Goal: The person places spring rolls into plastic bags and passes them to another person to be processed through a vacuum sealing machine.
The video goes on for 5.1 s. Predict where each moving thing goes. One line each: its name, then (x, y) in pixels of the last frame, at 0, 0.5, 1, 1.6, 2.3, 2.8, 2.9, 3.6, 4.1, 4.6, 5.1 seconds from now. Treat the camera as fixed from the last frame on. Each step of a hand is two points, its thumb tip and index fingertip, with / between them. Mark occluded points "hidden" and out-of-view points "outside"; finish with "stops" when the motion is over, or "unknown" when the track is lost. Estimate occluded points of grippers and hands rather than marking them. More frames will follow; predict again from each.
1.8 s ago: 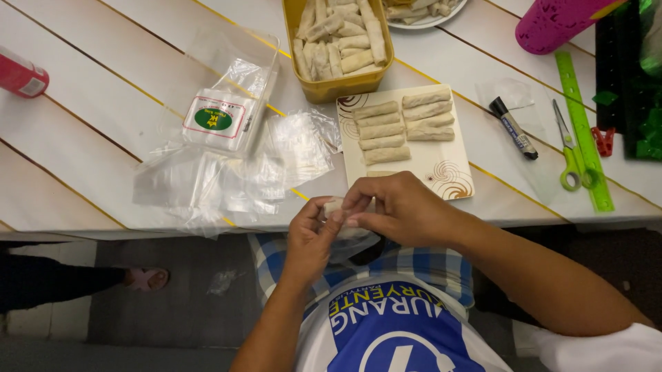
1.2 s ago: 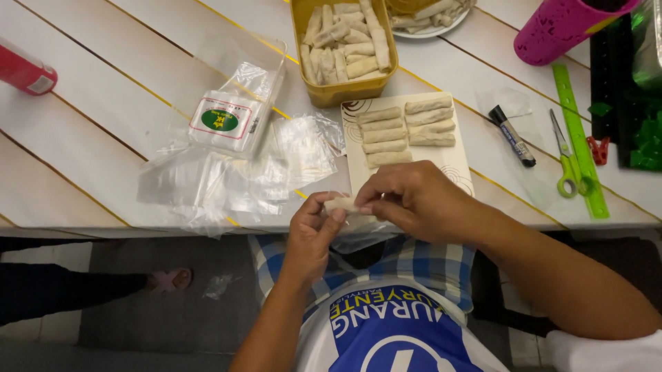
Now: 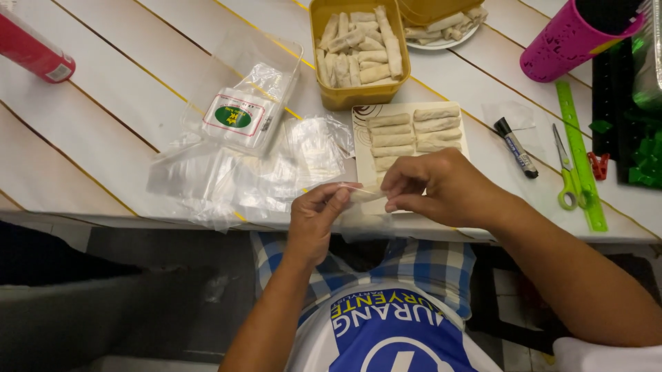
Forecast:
clear plastic bag: (360, 215) (362, 208) (354, 209) (338, 195) (343, 176) (357, 160) (363, 154) (357, 148) (352, 166) (337, 198) (346, 200)
spring roll: (365, 193) (371, 190) (366, 191) (358, 154) (369, 149) (370, 150) (377, 149) (367, 141) (359, 158) (361, 185) (374, 187)
spring roll: hidden hidden hidden hidden hidden hidden hidden hidden hidden (335, 204) (356, 192)
left hand: (347, 189)/(353, 185) (350, 183)/(355, 179) (352, 179)/(355, 173) (348, 122)/(351, 120) (380, 120)/(383, 117) (382, 110)/(386, 107) (383, 100)/(388, 100) (307, 162)/(335, 153) (330, 190)/(331, 193) (315, 212)/(313, 209) (317, 211)/(308, 196)
right hand: (388, 205)/(386, 193) (389, 195)/(385, 188) (384, 198)/(384, 196) (374, 153)/(374, 154) (377, 159)/(375, 148) (383, 149)/(380, 150) (383, 137)/(382, 141) (371, 112)/(360, 111) (368, 130)/(356, 129) (373, 158)/(364, 156) (398, 166)/(387, 165)

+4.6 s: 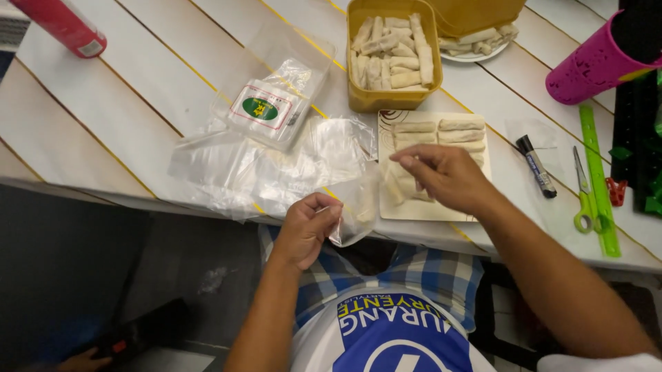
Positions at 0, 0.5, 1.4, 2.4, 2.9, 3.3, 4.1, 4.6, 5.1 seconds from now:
clear plastic bag: (364, 196) (373, 199) (359, 222) (334, 192) (338, 192) (342, 193) (349, 196) (351, 198) (344, 203)
spring roll: (392, 186) (408, 189) (382, 216) (375, 190) (383, 188) (383, 188) (383, 188) (383, 188) hidden
spring roll: (366, 202) (391, 192) (373, 220) (358, 187) (362, 191) (362, 191) (362, 191) (362, 191) hidden
left hand: (340, 209)/(338, 206) (344, 207)/(335, 192) (354, 232)/(344, 192) (284, 178)/(276, 156) (289, 188)/(277, 166) (321, 162)/(317, 140) (386, 170)/(384, 165) (393, 175)/(403, 160) (387, 191)/(392, 179)
right hand: (406, 160)/(396, 158) (430, 171)/(417, 168) (395, 216)/(383, 200) (389, 199)/(380, 171) (402, 180)/(389, 170) (396, 186)/(378, 170) (398, 193)/(393, 174) (401, 196)/(401, 171) (406, 186)/(406, 175)

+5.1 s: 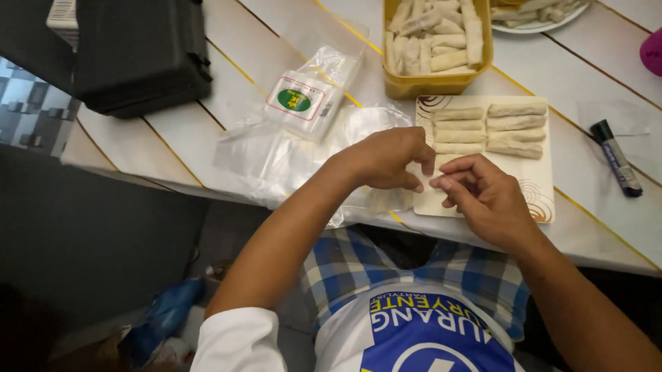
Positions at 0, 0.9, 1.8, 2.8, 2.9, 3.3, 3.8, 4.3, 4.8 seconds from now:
clear plastic bag: (372, 198) (380, 187) (381, 192) (386, 180) (385, 183) (376, 202) (375, 194) (364, 195) (355, 192)
spring roll: hidden hidden hidden (396, 174) (391, 179) (389, 195) (392, 192) (386, 193) (379, 197)
spring roll: hidden hidden hidden (380, 176) (376, 182) (375, 203) (374, 195) (372, 196) (365, 196)
left hand: (420, 186)/(426, 174) (415, 156)/(411, 148) (435, 162)/(435, 156) (395, 188)/(390, 169) (395, 196)/(388, 176) (382, 210)/(385, 189) (344, 202)/(347, 191) (338, 215)/(327, 189) (314, 172)/(313, 164)
right hand: (440, 182)/(441, 170) (420, 188)/(417, 188) (412, 174)/(419, 183) (410, 157)/(389, 144) (406, 160)/(386, 149) (399, 164)/(410, 190) (405, 165)/(409, 193) (396, 177)/(398, 200) (403, 186)/(404, 211)

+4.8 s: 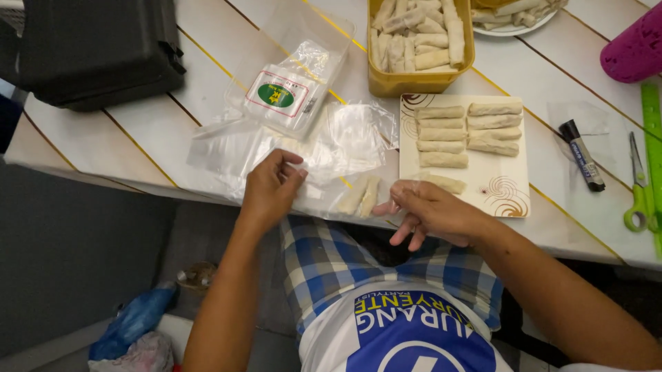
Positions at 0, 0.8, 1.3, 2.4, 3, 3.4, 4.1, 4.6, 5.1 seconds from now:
clear plastic bag: (343, 192) (348, 189) (339, 191) (382, 188) (400, 192) (384, 199) (391, 204) (374, 187) (374, 191)
spring roll: (368, 197) (368, 194) (358, 193) hidden hidden (391, 182) stops
left hand: (300, 172)/(298, 163) (304, 163)/(296, 153) (291, 168)/(283, 155) (409, 168)/(428, 166) (430, 167)/(449, 170) (416, 174)/(424, 177) (429, 172)/(429, 169) (426, 213)/(415, 197) (425, 219)/(411, 196)
right hand: (393, 186)/(393, 212) (392, 198)/(387, 217) (387, 188)/(380, 213) (393, 196)/(396, 193) (410, 198)/(411, 196) (406, 205)/(405, 191) (425, 213)/(419, 207) (420, 215)/(411, 201) (413, 234)/(404, 203)

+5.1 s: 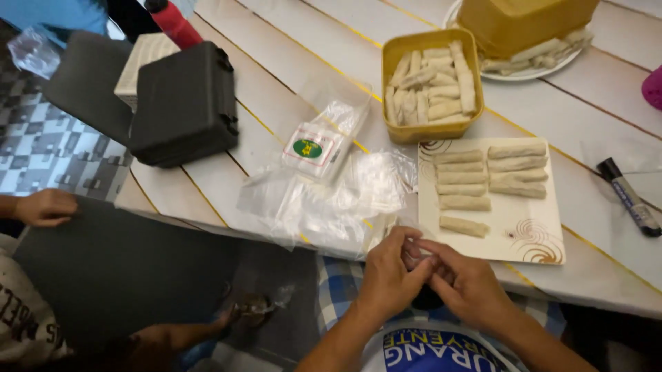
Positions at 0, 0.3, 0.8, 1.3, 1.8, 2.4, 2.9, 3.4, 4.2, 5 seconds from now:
clear plastic bag: (387, 231) (384, 234) (389, 237) (396, 222) (402, 231) (390, 235) (398, 222) (401, 227) stops
spring roll: (518, 189) (518, 189) (518, 189) (518, 189) (512, 186) (510, 192) (484, 241) (440, 246) (449, 258) (437, 254)
left hand: (432, 259)/(420, 237) (419, 260)/(419, 240) (425, 263)/(421, 239) (422, 256)/(414, 234) (428, 262)/(420, 239) (421, 262)/(415, 238) (423, 255)/(415, 232) (429, 258)/(419, 233) (428, 260)/(420, 228) (427, 264)/(421, 232)
right hand: (428, 274)/(418, 243) (427, 282)/(419, 242) (436, 283)/(430, 245) (514, 214)/(519, 198) (525, 194)/(524, 182) (520, 200)/(518, 188) (490, 250)/(483, 236) (452, 258)/(451, 246) (457, 260)/(448, 225) (438, 252)/(437, 218)

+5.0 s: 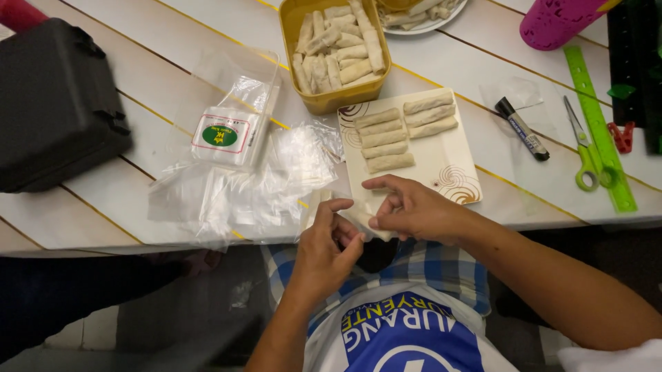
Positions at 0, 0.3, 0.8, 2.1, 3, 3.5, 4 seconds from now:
spring roll: (326, 196) hidden hidden hidden hidden hidden (341, 212)
spring roll: (313, 205) hidden hidden hidden hidden hidden (331, 220)
spring roll: (372, 224) (359, 221) (350, 219) (346, 216) (357, 220) (359, 207) (361, 198)
left hand: (362, 238)/(350, 206) (360, 238)/(351, 205) (359, 235)/(347, 205) (343, 224)/(327, 197) (339, 212)/(331, 183) (335, 205)/(329, 174) (331, 200)/(327, 165)
right hand: (371, 223)/(365, 188) (359, 218)/(352, 193) (357, 218)/(355, 211) (364, 204)/(364, 195) (373, 202)/(357, 212) (371, 185)/(364, 189) (385, 190)/(383, 189)

